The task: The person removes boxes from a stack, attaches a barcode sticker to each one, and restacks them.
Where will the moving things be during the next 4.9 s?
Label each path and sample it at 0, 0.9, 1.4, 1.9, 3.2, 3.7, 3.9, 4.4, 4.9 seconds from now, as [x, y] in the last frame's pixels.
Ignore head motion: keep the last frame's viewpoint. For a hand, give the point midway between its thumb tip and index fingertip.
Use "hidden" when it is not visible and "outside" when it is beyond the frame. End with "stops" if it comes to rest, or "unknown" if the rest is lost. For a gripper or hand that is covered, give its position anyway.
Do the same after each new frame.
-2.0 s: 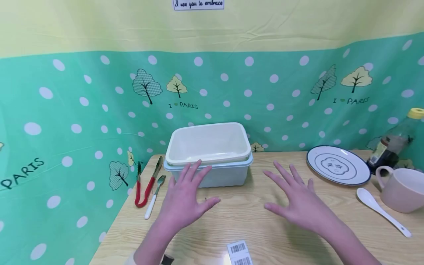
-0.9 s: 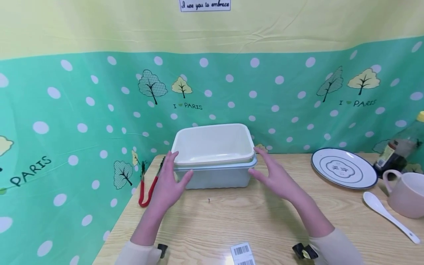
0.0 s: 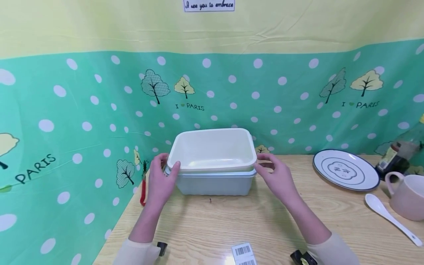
white plastic box: [213, 152] [212, 152] [212, 149] [212, 144] [220, 135] [240, 136] [252, 136] [283, 141] [302, 149]
left hand: [169, 159] [175, 162] [174, 159] [169, 154] [160, 151] [177, 151] [187, 149] [218, 148] [239, 151]
right hand: [253, 160] [246, 163] [247, 158] [252, 151] [275, 149] [296, 149] [308, 149] [343, 157] [365, 166]

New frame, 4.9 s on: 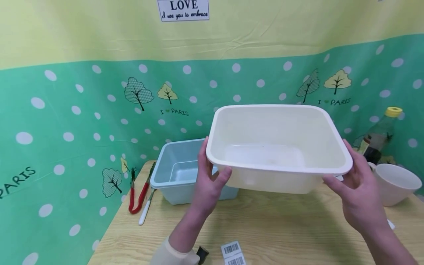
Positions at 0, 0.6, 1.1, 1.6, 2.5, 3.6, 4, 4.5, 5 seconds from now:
white plastic box: [276, 146] [298, 148] [303, 155] [307, 164] [301, 176] [297, 178] stops
left hand: [217, 151] [236, 149] [245, 154] [253, 163] [253, 174] [250, 176] [243, 180] [227, 188] [218, 197]
right hand: [332, 158] [359, 157] [363, 165] [364, 174] [351, 186] [348, 189] [356, 178] [340, 173] [288, 187]

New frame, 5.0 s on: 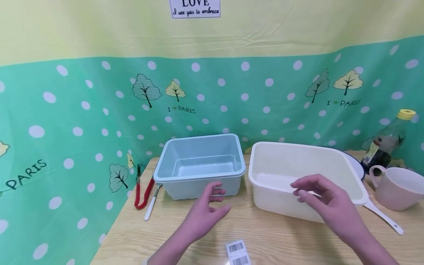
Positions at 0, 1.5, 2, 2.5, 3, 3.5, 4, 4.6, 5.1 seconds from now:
barcode sticker: [236, 247] [236, 247] [238, 242] [237, 217] [236, 210] [239, 223] [241, 231] [242, 231] [246, 223]
barcode sticker: [240, 261] [240, 261] [244, 255] [240, 231] [240, 223] [242, 232] [244, 243] [244, 243] [242, 239]
sticker backing paper: [238, 253] [238, 253] [241, 249] [238, 224] [238, 217] [240, 228] [243, 238] [243, 238] [241, 232]
left hand: [225, 195] [231, 241] [231, 241] [227, 221] [227, 220] [234, 226] [240, 233] [240, 234] [235, 226]
right hand: [297, 187] [244, 244] [243, 246] [243, 225] [242, 219] [237, 226] [237, 234] [240, 232] [245, 225]

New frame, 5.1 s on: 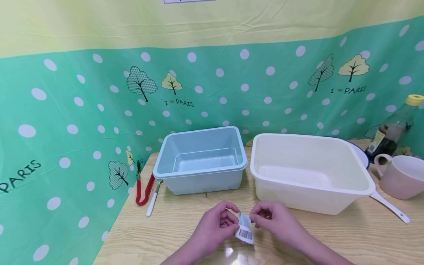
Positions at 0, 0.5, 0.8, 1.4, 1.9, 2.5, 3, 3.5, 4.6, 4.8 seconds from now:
barcode sticker: [248, 219] [250, 211] [253, 210] [248, 221] [246, 240] [251, 226] [245, 209] [258, 211] [281, 197] [281, 195]
barcode sticker: [245, 235] [243, 231] [240, 231] [234, 232] [235, 232] [236, 233] [233, 232] [235, 233] hidden hidden
sticker backing paper: [244, 227] [244, 223] [241, 223] [235, 224] [239, 236] [236, 229] [234, 224] [238, 226] [231, 217] [231, 217]
left hand: [237, 222] [233, 220] [229, 221] [231, 218] [244, 230] [240, 223] [235, 211] [249, 210] [276, 205] [276, 204]
right hand: [248, 221] [253, 211] [256, 208] [252, 216] [247, 232] [248, 222] [253, 210] [265, 213] [287, 208] [287, 206]

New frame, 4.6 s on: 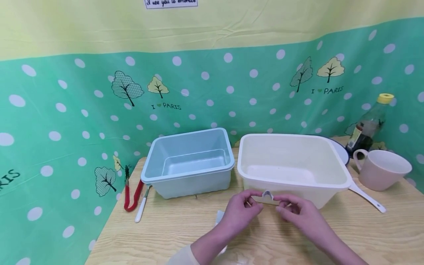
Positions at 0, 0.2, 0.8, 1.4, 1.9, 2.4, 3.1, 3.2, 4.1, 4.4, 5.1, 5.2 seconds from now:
sticker backing paper: [220, 217] [220, 217] [219, 217] [219, 217] [220, 217] [220, 217] [219, 217] [219, 217] [226, 226] [224, 224] stops
left hand: [263, 203] [263, 201] [259, 199] [259, 199] [263, 202] [265, 203] [264, 204] [263, 204] [232, 204] [221, 204] [213, 215] [214, 218]
right hand: [273, 205] [273, 203] [275, 201] [275, 201] [277, 201] [277, 201] [272, 203] [271, 204] [252, 212] [245, 212] [232, 218] [232, 221]

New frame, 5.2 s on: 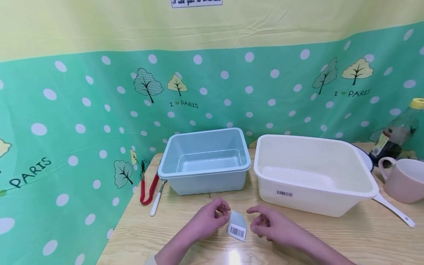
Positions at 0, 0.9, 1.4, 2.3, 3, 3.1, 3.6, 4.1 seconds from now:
barcode sticker: [237, 232] [241, 229] [245, 229] [246, 231] [243, 226] [243, 225] [242, 223] [245, 229]
sticker backing paper: [238, 223] [241, 221] [243, 219] [246, 220] [244, 214] [243, 213] [235, 212] [230, 210]
left hand: [228, 217] [235, 220] [238, 219] [243, 220] [237, 215] [235, 214] [227, 207] [220, 204]
right hand: [247, 222] [246, 222] [244, 225] [242, 230] [245, 231] stops

